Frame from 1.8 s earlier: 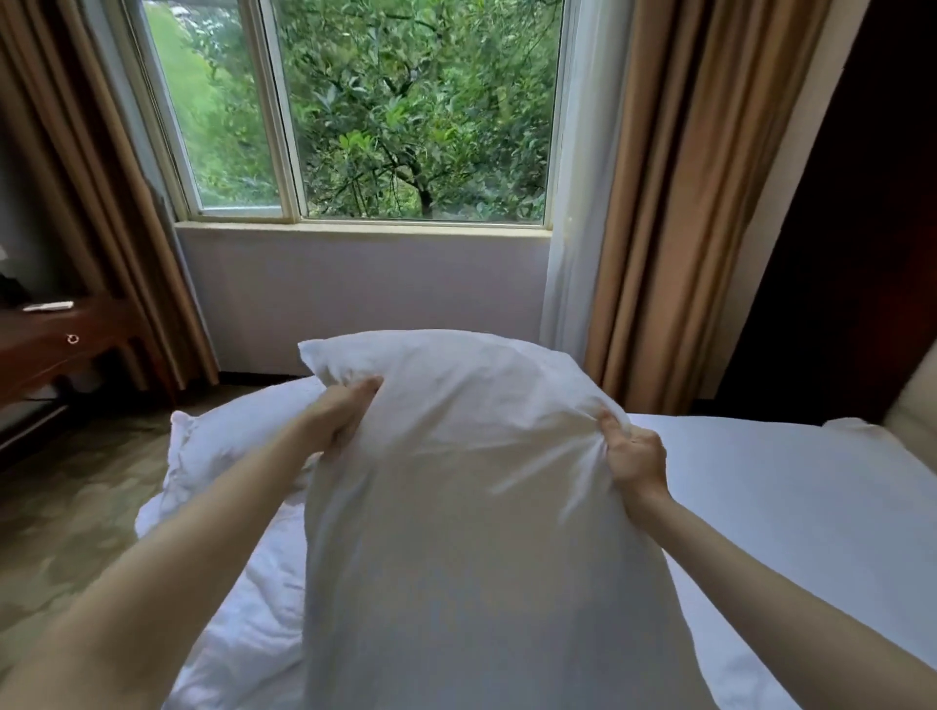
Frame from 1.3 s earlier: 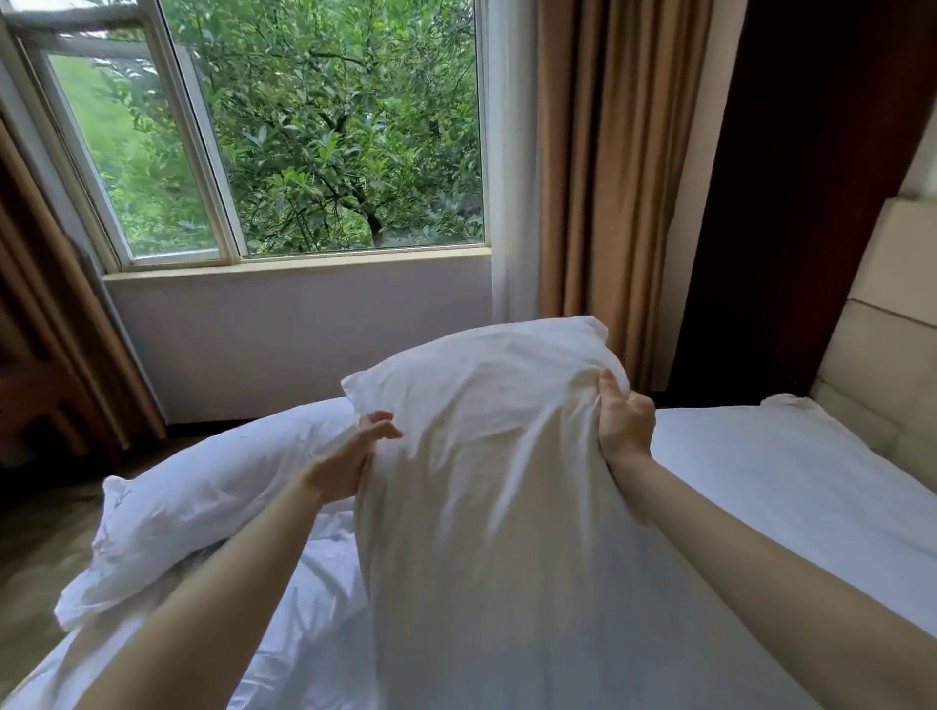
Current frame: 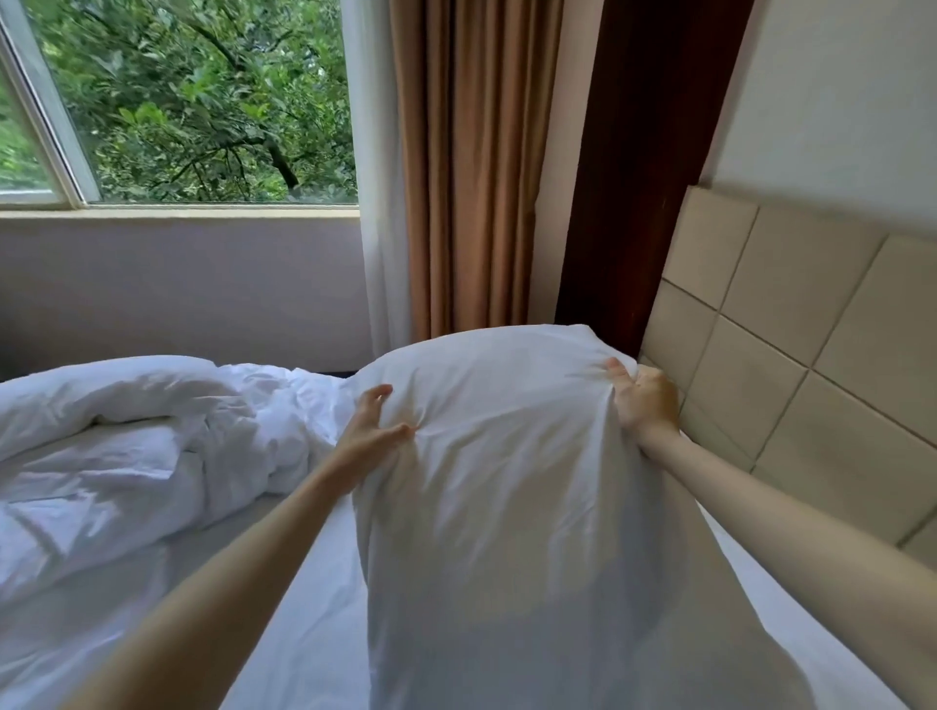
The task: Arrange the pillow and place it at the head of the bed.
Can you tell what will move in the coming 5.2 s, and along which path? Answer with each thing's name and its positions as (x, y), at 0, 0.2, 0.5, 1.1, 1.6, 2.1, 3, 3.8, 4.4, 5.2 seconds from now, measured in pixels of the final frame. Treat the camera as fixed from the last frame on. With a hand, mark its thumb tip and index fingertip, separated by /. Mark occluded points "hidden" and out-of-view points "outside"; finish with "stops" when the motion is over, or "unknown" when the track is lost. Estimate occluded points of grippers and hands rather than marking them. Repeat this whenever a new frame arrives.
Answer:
white pillow: (534, 527) (559, 521) (594, 499) (644, 424) (685, 385) (661, 372) (640, 419) (629, 422) (631, 422) (635, 431)
left hand: (414, 430)/(394, 387) (431, 421)/(417, 378) (464, 400)/(448, 362) (535, 343)/(521, 315) (593, 338)/(573, 313) (597, 354)/(579, 336) (599, 410)/(591, 400) (570, 414)/(572, 418) (586, 397)/(572, 403) (581, 408)/(566, 416)
right hand: (611, 356)/(634, 393) (638, 355)/(648, 393) (657, 336)/(669, 359) (702, 291)/(715, 312) (719, 290)/(727, 303) (694, 313)/(702, 322) (665, 402)/(666, 398) (657, 418)/(659, 413) (687, 422)/(693, 427) (678, 416)/(684, 409)

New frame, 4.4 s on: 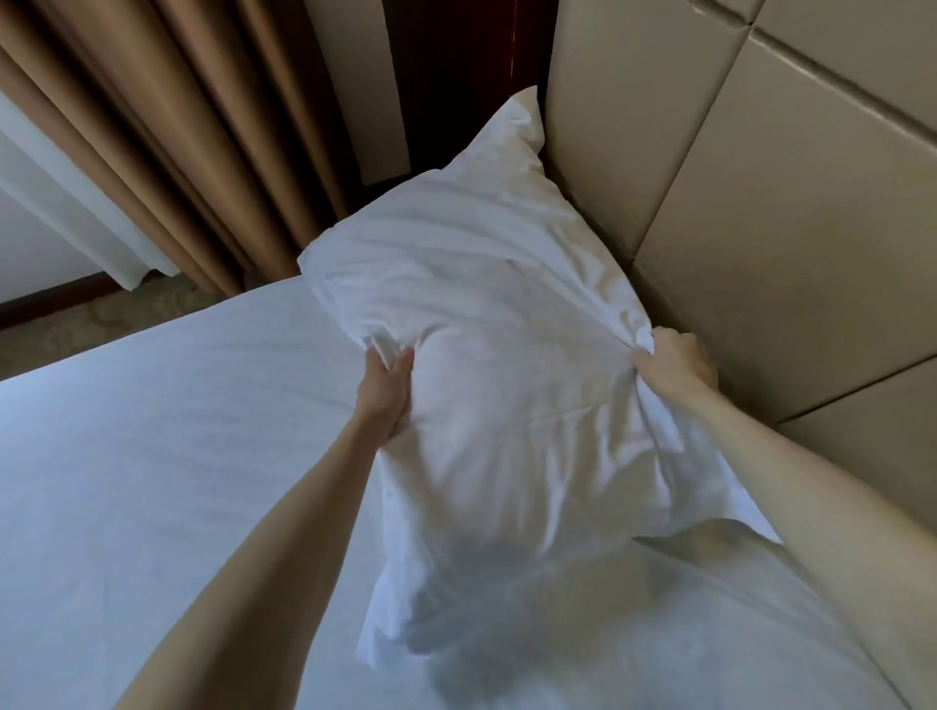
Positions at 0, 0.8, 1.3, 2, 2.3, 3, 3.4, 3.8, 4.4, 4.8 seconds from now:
white pillow: (520, 373) (528, 396) (523, 384) (533, 336) (533, 367) (525, 370) stops
left hand: (412, 347)/(393, 350) (405, 374)/(384, 386) (422, 340)/(375, 339) (386, 289)/(356, 228) (422, 341)/(399, 316) (377, 313)/(406, 305) (215, 366)/(308, 352) unknown
right hand: (638, 354)/(649, 361) (619, 354)/(631, 323) (551, 313)/(617, 264) (632, 199)/(636, 159) (578, 269)/(586, 233) (612, 266)/(593, 269) (694, 323)/(645, 323) unknown

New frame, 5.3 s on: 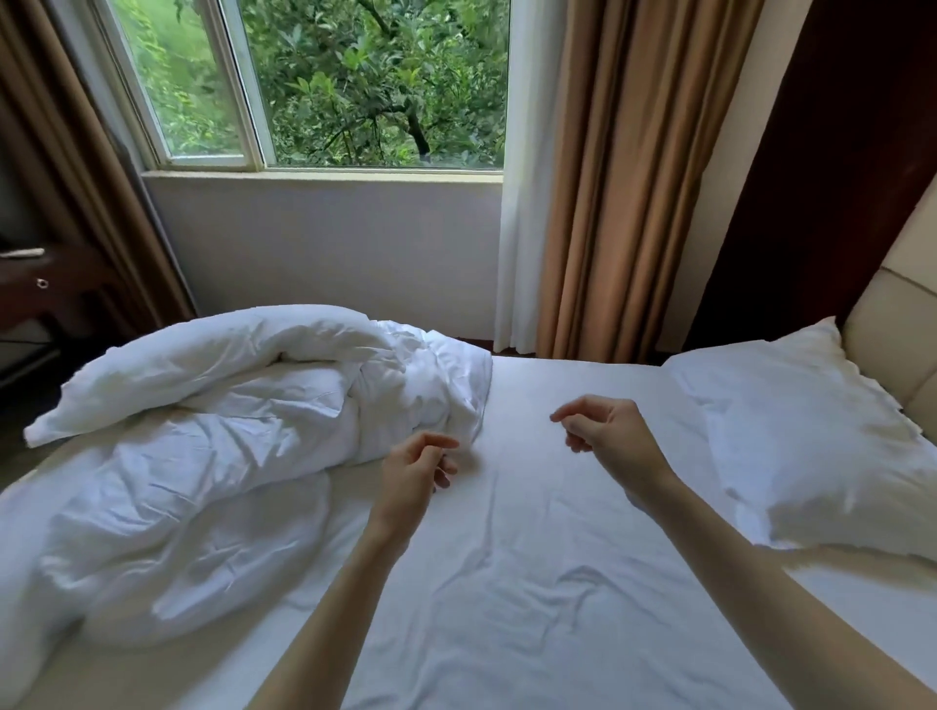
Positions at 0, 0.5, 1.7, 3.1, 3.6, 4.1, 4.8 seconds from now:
wrinkled white pillow: (205, 356) (205, 356) (205, 356) (225, 345) (196, 329) (189, 356) (220, 422)
left hand: (432, 456)/(457, 451) (201, 444)/(223, 440) (97, 385)/(112, 379) (133, 381)/(161, 363) (134, 356)/(137, 331) (136, 325)/(152, 317) (205, 354)/(208, 361)
right hand: (571, 424)/(552, 426) (342, 418)/(319, 418) (222, 359)/(212, 353) (257, 338)/(281, 366) (223, 316)/(217, 326) (202, 346)/(189, 354) (264, 417)/(257, 423)

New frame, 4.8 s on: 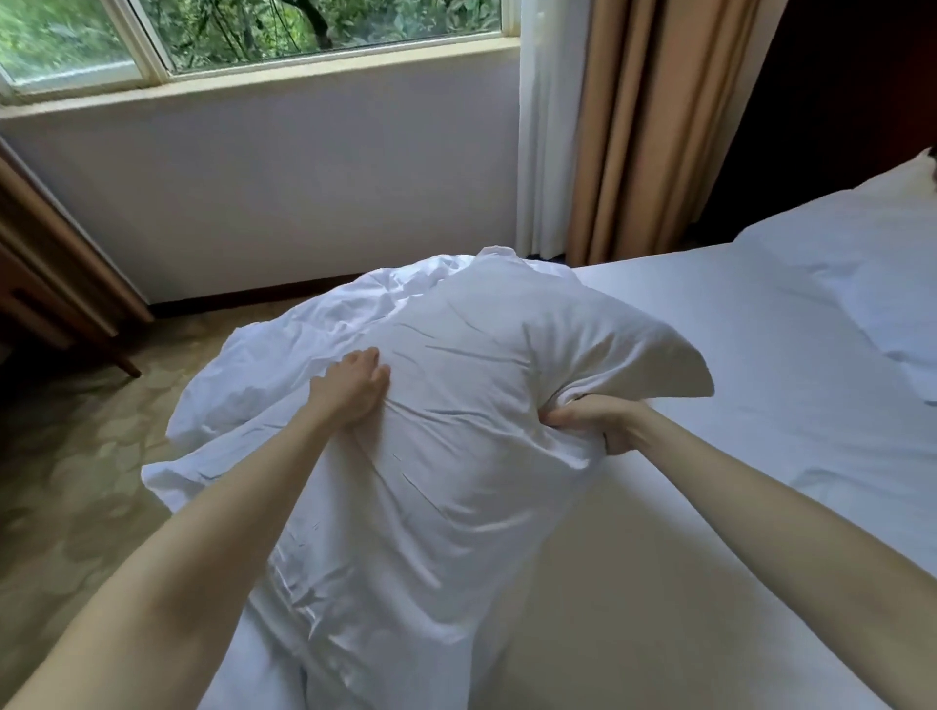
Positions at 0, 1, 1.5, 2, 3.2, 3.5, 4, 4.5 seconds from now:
wrinkled white pillow: (447, 447) (457, 455) (548, 512) (743, 541) outside outside outside outside
left hand: (380, 362)/(374, 370) (421, 370)/(384, 372) (454, 437)/(442, 451) (592, 452)/(582, 441) (832, 532)/(789, 536) outside/(924, 527) outside outside
right hand: (537, 428)/(535, 439) (558, 462)/(560, 453) (662, 439)/(654, 448) (853, 365)/(883, 387) outside outside outside outside

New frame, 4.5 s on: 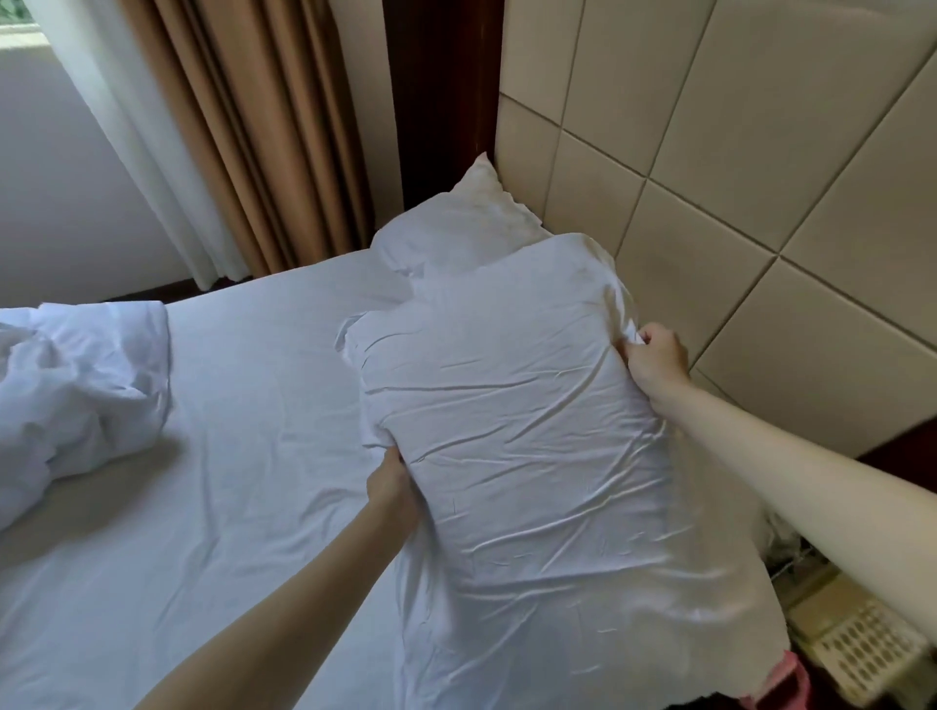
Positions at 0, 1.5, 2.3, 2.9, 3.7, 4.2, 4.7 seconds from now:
wrinkled white pillow: (549, 476) (633, 405) (657, 408) (632, 425) (639, 435) stops
left hand: (409, 437)/(415, 452) (578, 413)/(540, 432) (582, 421)/(571, 435) (580, 441)/(572, 458) (550, 440)/(558, 441) (476, 431)/(491, 422) (345, 477)/(369, 465)
right hand: (628, 335)/(635, 349) (676, 386)/(697, 365) (726, 365)/(737, 379) (685, 390)/(694, 381) (687, 387)/(674, 373) (610, 392)/(592, 383) (525, 445)/(506, 437)

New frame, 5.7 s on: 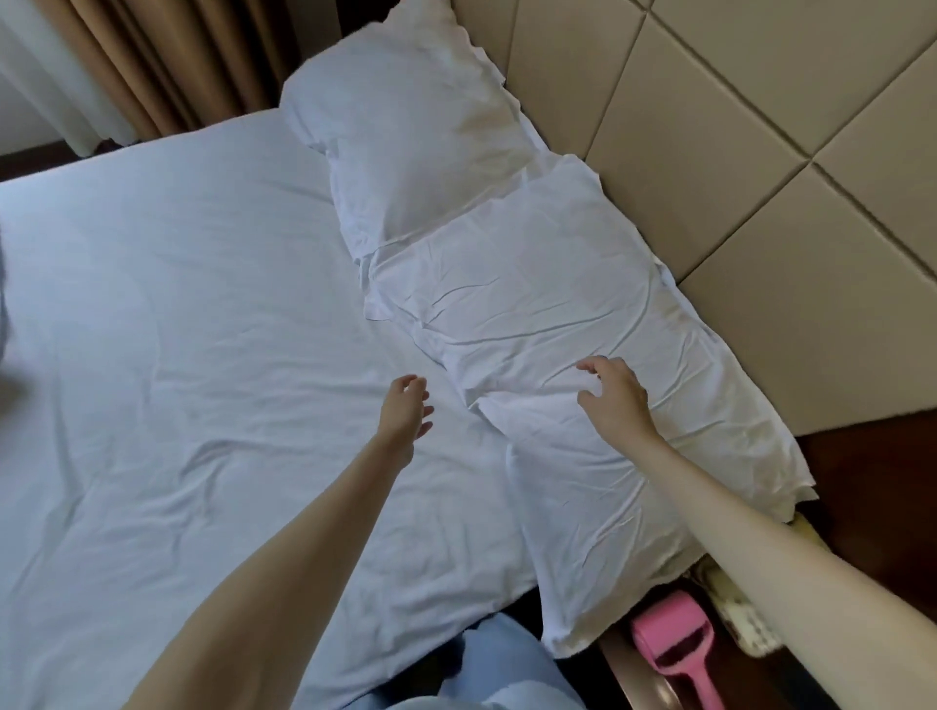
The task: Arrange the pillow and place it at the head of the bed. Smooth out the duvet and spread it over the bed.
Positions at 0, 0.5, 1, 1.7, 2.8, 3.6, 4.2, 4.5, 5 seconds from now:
wrinkled white pillow: (578, 381) (568, 362) (571, 360) (572, 359) (454, 294) stops
left hand: (419, 382)/(423, 379) (509, 386)/(511, 395) (441, 404)/(430, 407) (499, 412)/(492, 409) (340, 420)/(363, 415) outside outside outside outside
right hand: (583, 395)/(579, 370) (574, 388)/(577, 355) (565, 402)/(554, 373) (606, 387)/(609, 348) (471, 323)/(459, 320) outside outside outside outside

